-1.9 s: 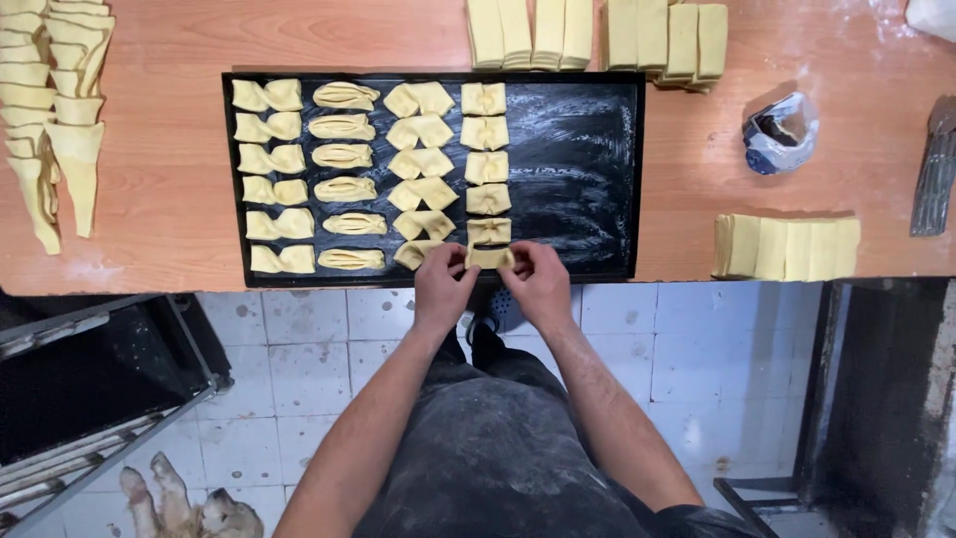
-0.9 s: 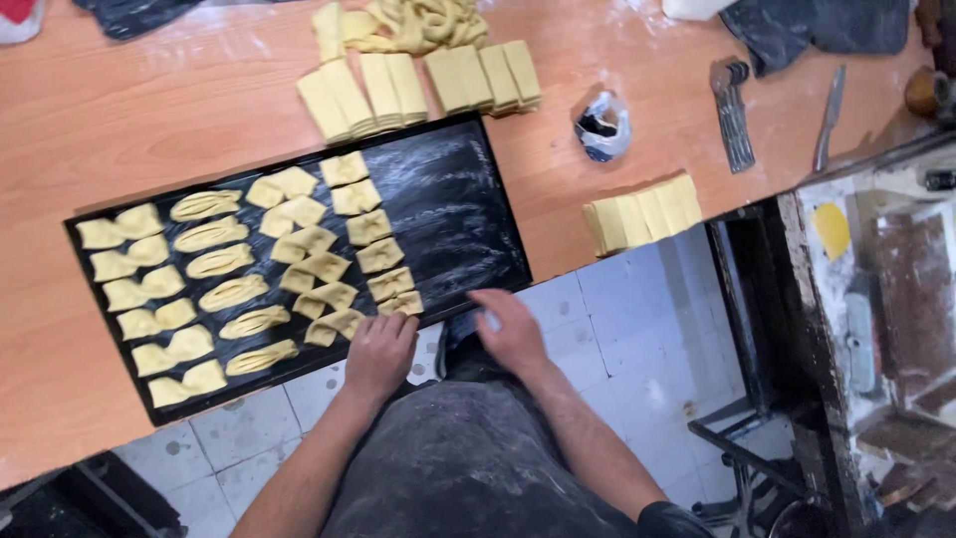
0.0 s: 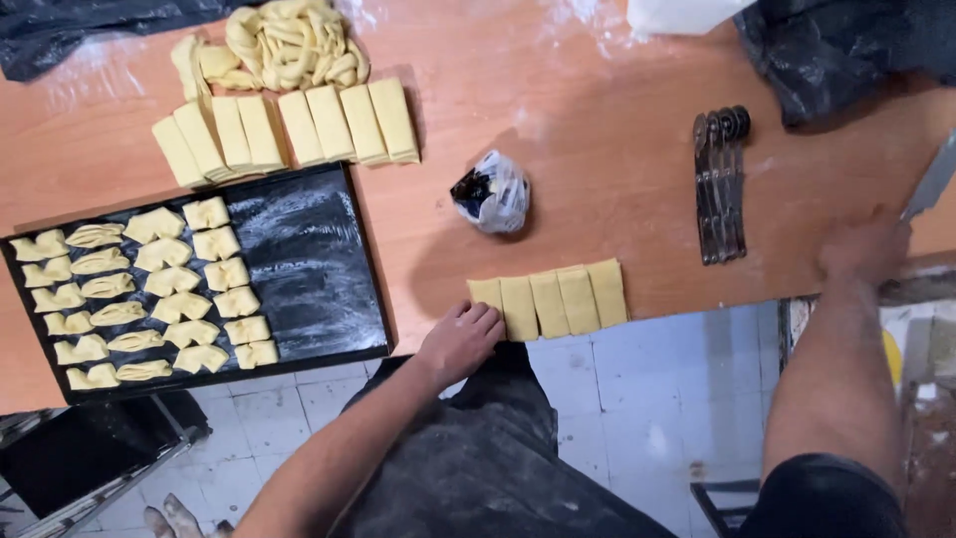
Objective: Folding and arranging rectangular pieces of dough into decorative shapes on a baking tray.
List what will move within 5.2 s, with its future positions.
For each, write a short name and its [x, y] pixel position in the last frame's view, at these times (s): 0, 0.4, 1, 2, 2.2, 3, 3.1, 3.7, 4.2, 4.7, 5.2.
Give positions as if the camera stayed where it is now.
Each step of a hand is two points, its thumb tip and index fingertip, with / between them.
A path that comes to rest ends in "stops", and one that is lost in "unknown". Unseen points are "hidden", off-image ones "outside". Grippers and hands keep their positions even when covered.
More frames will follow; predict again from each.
kitchen knife: [926, 187] [914, 222] [495, 363] [384, 396] [416, 436] [484, 450] [485, 441] [392, 396] [396, 360] [462, 452] [495, 468]
rectangular dough piece: [484, 294] [494, 294] [454, 307] [455, 300] [455, 284] [413, 230] stops
rectangular dough piece: hidden hidden hidden hidden hidden [464, 291] [435, 284] [436, 307] [435, 301] [435, 287] [425, 273]
left hand: [490, 345]/[493, 331] [489, 313]/[489, 296] [452, 302]/[448, 291] [455, 291]/[448, 276] [445, 269]/[445, 259] [475, 281]/[475, 267] [446, 289]/[446, 274] [450, 282]/[446, 272] [450, 282]/[447, 271] [444, 294]/[445, 280] [510, 328]/[514, 315]
right hand: [841, 219]/[880, 211] [875, 199]/[888, 199] [529, 369]/[538, 344] [473, 422]/[476, 361] [485, 444]/[507, 392] [518, 419]/[552, 380] [514, 413]/[549, 373] [460, 395]/[468, 343] [462, 372]/[466, 322] [507, 445]/[530, 397] [514, 434]/[541, 388]

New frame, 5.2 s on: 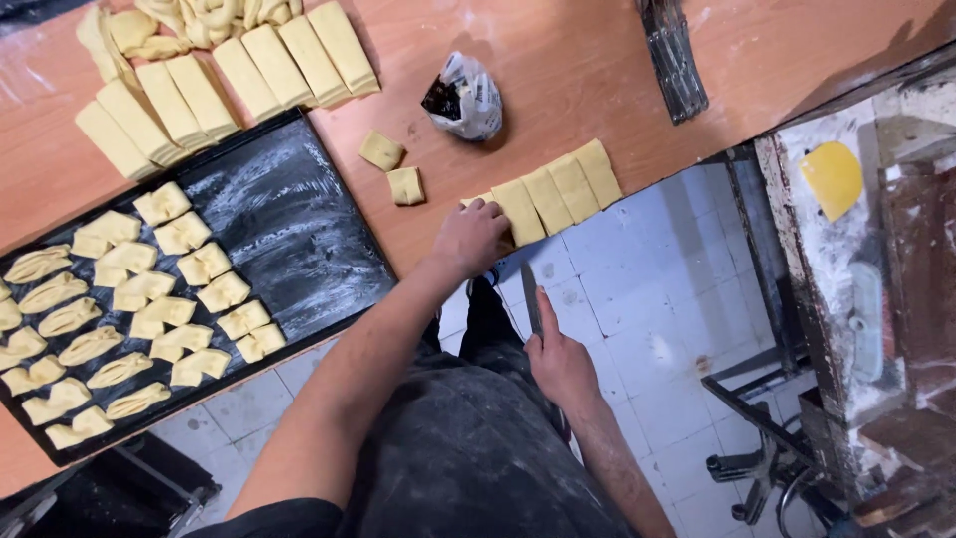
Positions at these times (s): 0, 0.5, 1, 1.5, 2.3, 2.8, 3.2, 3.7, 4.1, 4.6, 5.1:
kitchen knife: [532, 305] [514, 295] [468, 265] [453, 252] [527, 265] [543, 294] [515, 281] [493, 261] [488, 254] [545, 307] [575, 282]
rectangular dough piece: [478, 203] [430, 202] [444, 231] [436, 229] [425, 208] stops
rectangular dough piece: hidden hidden hidden hidden [486, 219] [491, 225] [483, 239] [488, 235] [481, 233] [486, 219] [455, 152]
left hand: [499, 244]/[499, 231] [424, 231]/[426, 214] [443, 222]/[433, 218] [438, 222]/[432, 217] [500, 280]/[499, 249] [485, 258]/[482, 247] [479, 242]/[474, 233] [487, 225]/[476, 219] [484, 224]/[473, 218] [468, 225]/[469, 210] [535, 249]/[536, 225]
right hand: [532, 339]/[546, 286] [520, 329]/[526, 276] [486, 323]/[482, 268] [469, 311]/[463, 257] [542, 324]/[539, 269] [554, 339]/[555, 290] [523, 333]/[528, 280] [502, 325]/[509, 269] [500, 319]/[499, 262] [554, 350]/[560, 298] [578, 321]/[590, 270]

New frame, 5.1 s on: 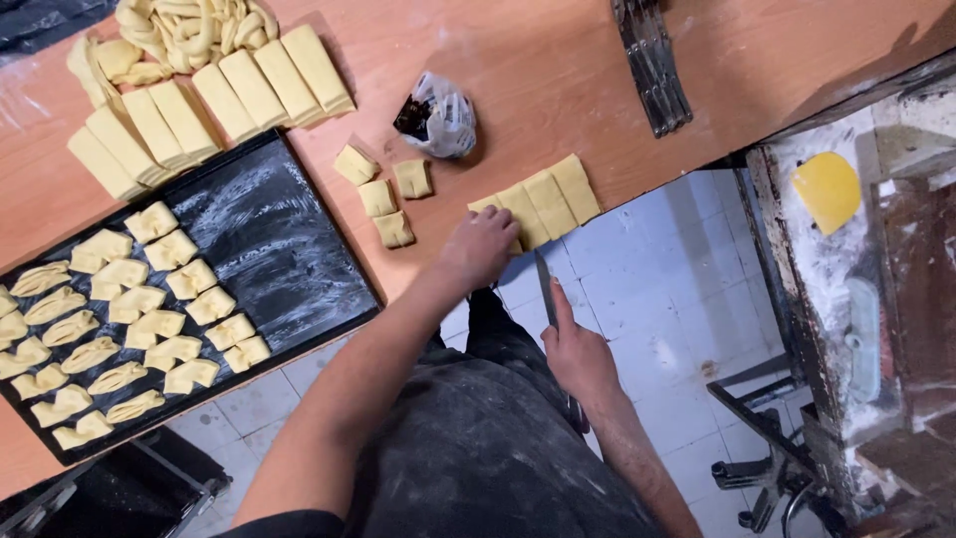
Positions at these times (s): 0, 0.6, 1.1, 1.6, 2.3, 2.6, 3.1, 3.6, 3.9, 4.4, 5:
kitchen knife: [547, 291] [534, 287] [467, 258] [479, 282] [559, 297] [557, 289] [532, 283] [494, 274] [490, 264] [589, 174] [616, 90]
rectangular dough piece: [485, 208] [448, 249] [454, 231] [455, 233] [455, 223] stops
rectangular dough piece: hidden hidden hidden hidden [503, 200] [478, 201] [482, 251] [483, 243] [480, 242] [481, 241] [444, 269]
left hand: [508, 257]/[510, 232] [446, 250]/[439, 239] [446, 226]/[445, 222] [441, 229]/[437, 223] [527, 239]/[526, 226] [476, 213]/[471, 199] [483, 262]/[478, 257] [473, 238]/[468, 233] [471, 239]/[467, 233] [474, 261]/[470, 235] [440, 289]/[443, 282]
right hand: [548, 331]/[562, 279] [541, 336]/[550, 284] [479, 318]/[474, 264] [500, 338]/[483, 282] [551, 328]/[571, 275] [550, 318]/[571, 267] [531, 321]/[544, 268] [504, 335]/[503, 281] [506, 327]/[497, 273] [598, 222]/[601, 186] [485, 224]/[472, 214]

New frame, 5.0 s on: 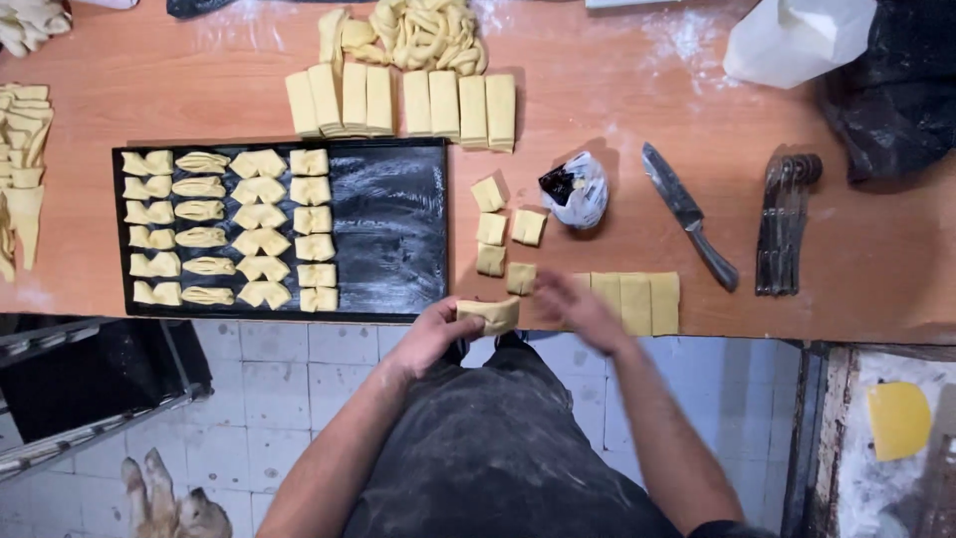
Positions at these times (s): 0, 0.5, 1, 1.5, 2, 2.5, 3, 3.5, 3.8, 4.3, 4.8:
rectangular dough piece: [488, 193] [488, 193] [488, 193] [488, 193] [488, 193] [488, 193] [488, 193] [488, 201] [488, 205] [344, 249] [309, 270]
rectangular dough piece: [490, 312] [464, 281] [417, 293] [361, 298] [383, 205] [403, 166] stops
left hand: [481, 327]/[485, 323] [456, 295]/[462, 272] [352, 355]/[365, 333] [289, 295]/[306, 290] [334, 193]/[346, 178] [355, 151]/[356, 145] [360, 159]/[359, 157] [336, 170]/[335, 162] [338, 255]/[345, 247] [326, 264]/[337, 242] [300, 288]/[304, 252]
right hand: [543, 292]/[535, 278] [475, 302]/[475, 295] [413, 279]/[423, 258] [369, 298]/[378, 282] [396, 188]/[402, 179] [417, 152]/[426, 145] [420, 157]/[419, 145] [465, 185]/[459, 162] [482, 207]/[501, 195] [353, 245]/[367, 238] [318, 259]/[338, 249]

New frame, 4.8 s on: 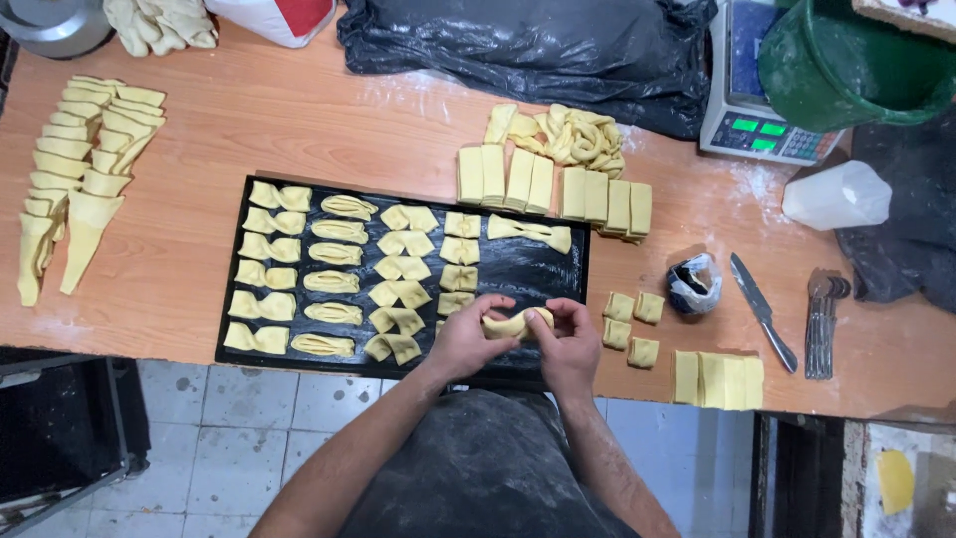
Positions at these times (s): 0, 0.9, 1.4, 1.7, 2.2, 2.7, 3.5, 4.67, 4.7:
rectangular dough piece: [517, 323] [530, 318] [528, 274] [532, 252] [535, 247] [517, 241] stops
rectangular dough piece: [620, 306] [620, 306] [620, 306] [620, 306] [620, 306] [610, 301] [539, 323] [575, 350] [573, 351]
left hand: [519, 340]/[512, 305] [520, 292]/[533, 279] [500, 255]/[501, 250] [511, 234]/[507, 229] [508, 232]/[504, 225] [508, 260]/[508, 254] [544, 342]/[538, 311] [597, 346]/[596, 336] [593, 344]/[593, 334]
right hand: [531, 314]/[546, 305] [545, 330]/[542, 305] [566, 266]/[569, 259] [567, 242]/[575, 235] [584, 245]/[586, 232] [614, 293]/[625, 286] [556, 330]/[560, 321] [634, 390]/[620, 362] [630, 390]/[616, 365]

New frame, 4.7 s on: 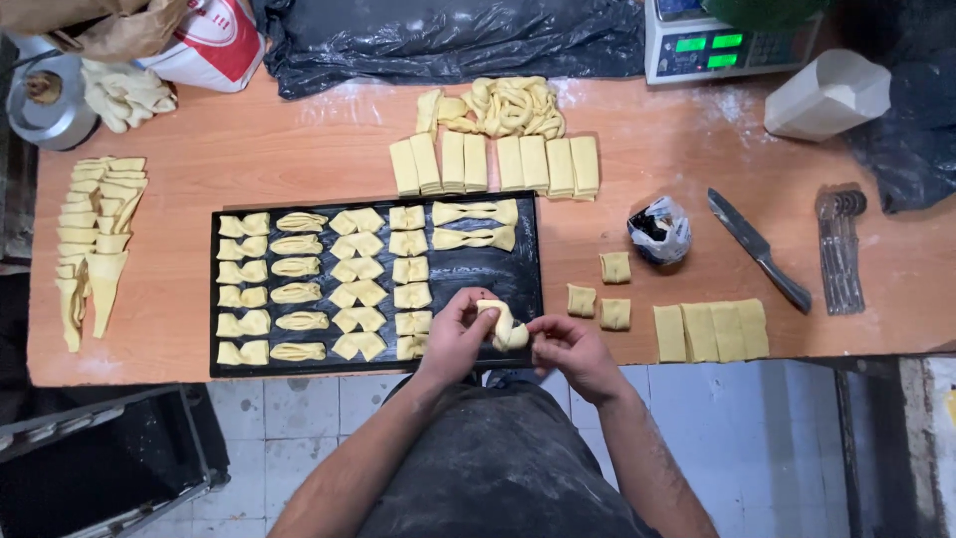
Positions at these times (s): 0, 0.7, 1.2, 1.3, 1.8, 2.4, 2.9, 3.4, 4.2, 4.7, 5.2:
rectangular dough piece: [505, 326] [491, 307] [460, 254] [460, 252] stops
rectangular dough piece: [581, 300] [581, 300] [581, 300] [581, 300] [558, 299] [528, 296] [495, 322] [521, 323] [504, 354] [449, 314] [446, 261]
left hand: [494, 311]/[497, 302] [443, 301]/[448, 295] [424, 240]/[422, 231] [426, 238]/[424, 229] [420, 252]/[423, 235] [454, 311]/[462, 294] [485, 336]/[483, 298] [522, 340]/[512, 321] [479, 347]/[480, 315] [408, 316]/[415, 310] [418, 258]/[415, 252]
right hand: [539, 351]/[528, 330] [515, 282]/[531, 278] [480, 239]/[485, 235] [479, 234]/[484, 229] [521, 245]/[519, 229] [522, 295]/[530, 292] [511, 327]/[512, 306] [550, 348]/[554, 323] [527, 378]/[520, 351] [481, 311]/[480, 301] [471, 254]/[480, 251]

